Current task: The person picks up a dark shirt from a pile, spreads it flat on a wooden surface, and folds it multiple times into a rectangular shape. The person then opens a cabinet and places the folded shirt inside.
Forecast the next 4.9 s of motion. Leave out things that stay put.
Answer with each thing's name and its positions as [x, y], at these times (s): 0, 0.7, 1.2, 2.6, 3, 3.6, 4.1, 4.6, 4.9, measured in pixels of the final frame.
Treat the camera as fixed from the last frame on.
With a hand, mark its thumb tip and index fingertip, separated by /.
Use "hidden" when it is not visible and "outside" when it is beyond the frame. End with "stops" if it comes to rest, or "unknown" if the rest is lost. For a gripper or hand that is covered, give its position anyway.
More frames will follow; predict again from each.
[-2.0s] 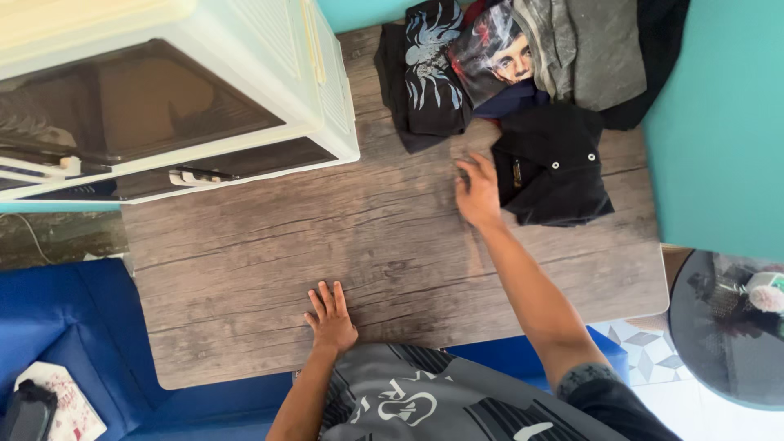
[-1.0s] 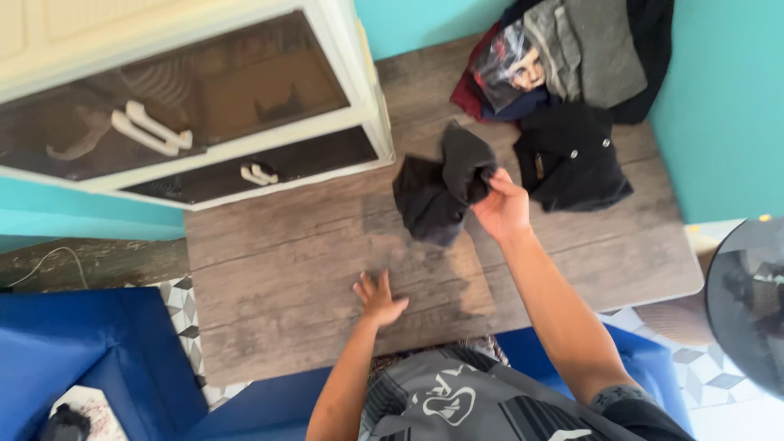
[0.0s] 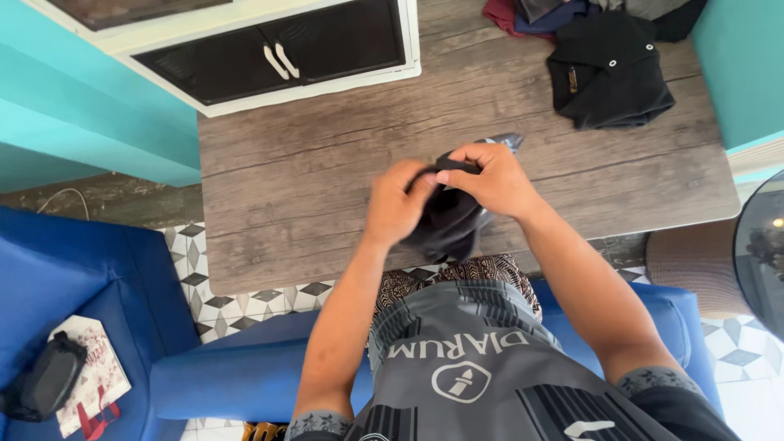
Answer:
dark printed T-shirt: [448, 211] [426, 159] [446, 134] [443, 191] [435, 198] [443, 206] [480, 210] [471, 203] [466, 201]
left hand: [438, 174]/[433, 164] [324, 168]/[311, 181] [339, 117]/[330, 85] [336, 245]/[320, 235] [425, 185]/[419, 158] [452, 154]/[447, 145] [400, 205]/[404, 188] [294, 210]/[297, 185] [271, 229]/[275, 207]
right hand: [442, 178]/[446, 174] [559, 84]/[552, 76] [538, 13]/outside [545, 207]/[556, 190] [491, 151]/[497, 154] [531, 118]/[511, 126] [651, 135]/[605, 147] [729, 126]/[678, 128] [719, 125]/[673, 128]

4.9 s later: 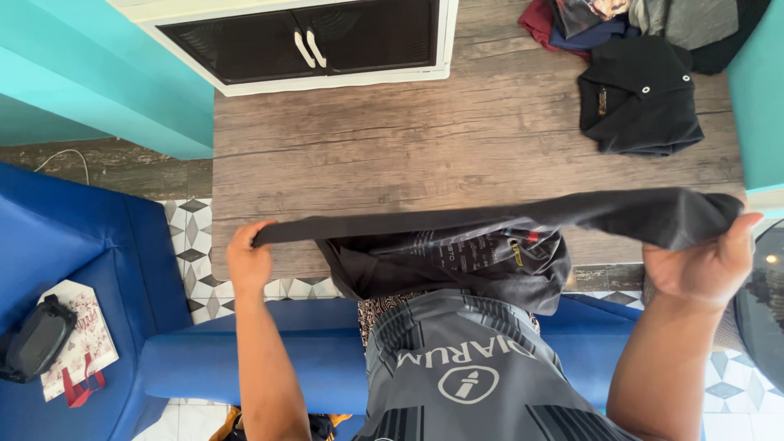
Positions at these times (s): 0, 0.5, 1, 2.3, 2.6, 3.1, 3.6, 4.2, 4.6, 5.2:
dark printed T-shirt: [472, 245] [455, 233] [419, 174] [433, 187] [428, 181] [413, 160] [415, 167] [427, 182] stops
left hand: [262, 246]/[270, 223] [223, 214]/[227, 191] [363, 149]/[325, 119] [353, 238]/[331, 218] [335, 182]/[314, 160] [295, 116]/[274, 84] [328, 126]/[308, 105] [350, 257]/[328, 237] [354, 261]/[330, 240] [356, 264]/[330, 241]
right hand: [757, 224]/[706, 216] [741, 148]/[700, 138] [483, 95]/[492, 69] [473, 276]/[499, 228] [467, 270]/[495, 222] [459, 257]/[489, 213] [459, 263]/[490, 219] [470, 273]/[499, 225] stops

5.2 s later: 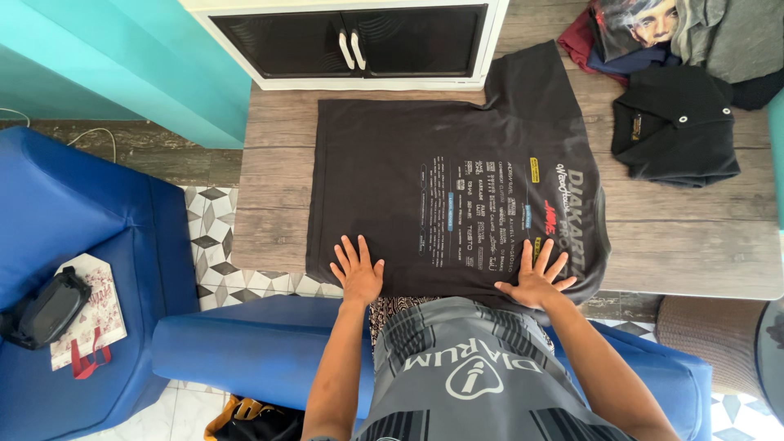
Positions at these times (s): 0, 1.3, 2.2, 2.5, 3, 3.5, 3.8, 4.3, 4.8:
dark printed T-shirt: [463, 194] [460, 190] [450, 198] [454, 200] [479, 216] [483, 235] [480, 221] [477, 220] [466, 223]
left hand: [382, 261]/[359, 237] [372, 194]/[357, 175] [370, 149]/[348, 133] [372, 161]/[350, 143] [388, 280]/[364, 263] [384, 292]/[361, 272] [365, 293]/[338, 278] [353, 298]/[338, 295] [354, 307]/[349, 302]
right hand: [495, 287]/[529, 241] [508, 145]/[512, 123] [484, 102]/[497, 78] [515, 141]/[524, 119] [588, 320]/[622, 311] [574, 344]/[604, 344] [570, 357]/[565, 351] [603, 340]/[592, 325] [573, 367]/[565, 361]

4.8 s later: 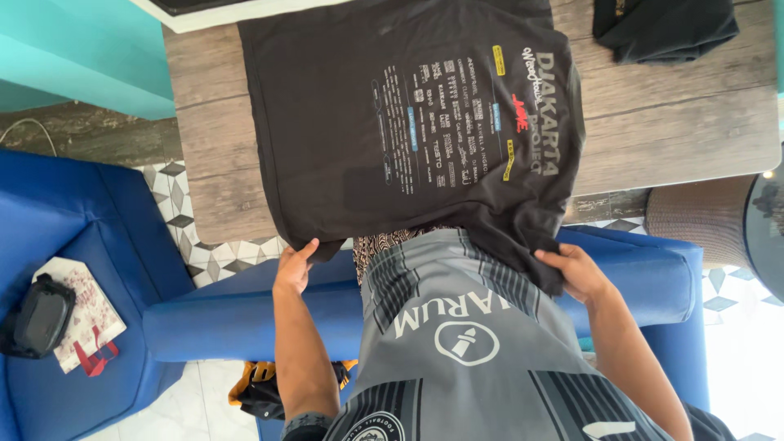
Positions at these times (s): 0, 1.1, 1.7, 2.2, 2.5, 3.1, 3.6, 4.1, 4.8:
dark printed T-shirt: [416, 123] [420, 147] [413, 118] [410, 119] [412, 121] stops
left hand: [313, 238]/[311, 233] [278, 263]/[273, 259] [257, 197]/[262, 186] [254, 179]/[259, 173] [273, 185]/[255, 180] [279, 216]/[272, 215] [271, 213]/[275, 216] [271, 207]/[270, 207] [263, 216]/[264, 219]
right hand: [538, 254]/[532, 249] [567, 247]/[561, 233] [552, 115]/[545, 111] [543, 75]/[536, 74] [564, 83]/[547, 76] [571, 178]/[581, 172] [578, 173]/[577, 175] [572, 169]/[573, 171] [577, 186]/[578, 189]

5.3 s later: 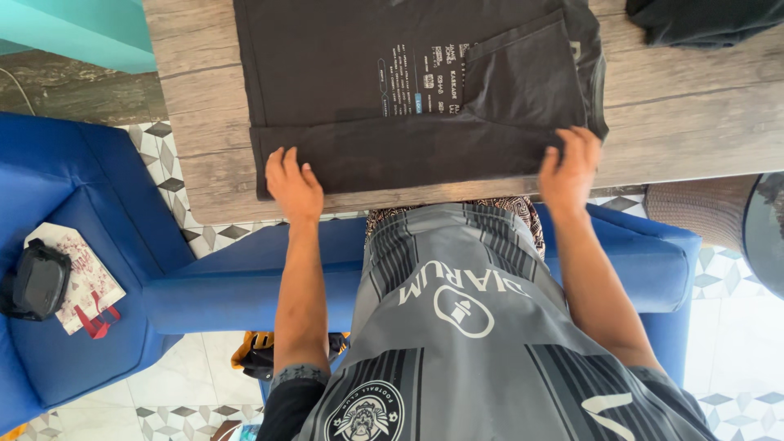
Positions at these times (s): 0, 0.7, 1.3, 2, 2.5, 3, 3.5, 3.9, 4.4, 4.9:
dark printed T-shirt: [423, 93] [422, 76] [411, 74] [411, 75] [406, 89] [415, 82] [418, 71] [417, 67] [413, 75] [409, 77]
left hand: [304, 167]/[290, 150] [328, 167]/[305, 146] [330, 160]/[301, 144] [326, 162]/[298, 146] [405, 111]/[390, 92] [478, 71]/[470, 59] [489, 52]/[486, 52] [488, 84]/[485, 79] [481, 128]/[484, 119] [481, 141]/[475, 104]
right hand: [553, 152]/[561, 132] [548, 122]/[569, 104] [539, 14]/outside [526, 8]/outside [544, 46]/[556, 30] [557, 31]/[561, 27] [583, 41]/[584, 36] [581, 75]/[580, 69] [567, 107]/[575, 100] [562, 139]/[572, 107]

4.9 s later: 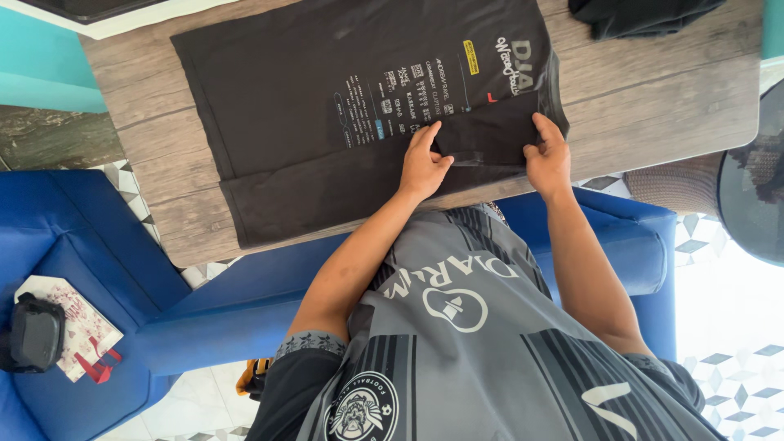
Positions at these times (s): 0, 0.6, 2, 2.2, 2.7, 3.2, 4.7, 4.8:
dark printed T-shirt: [370, 104] [374, 106] [379, 106] [378, 102] [388, 104] [387, 98] [370, 71] [368, 74]
left hand: [449, 159]/[439, 123] [444, 164]/[437, 130] [452, 170]/[443, 127] [418, 160]/[401, 123] [299, 172]/[266, 151] [276, 178]/[249, 161] [182, 58]/[174, 38] [180, 64]/[173, 44]
right hand: [528, 149]/[535, 116] [524, 159]/[534, 127] [493, 130]/[511, 98] [492, 129]/[510, 97] [493, 130]/[511, 97] [493, 124]/[512, 92] outside outside

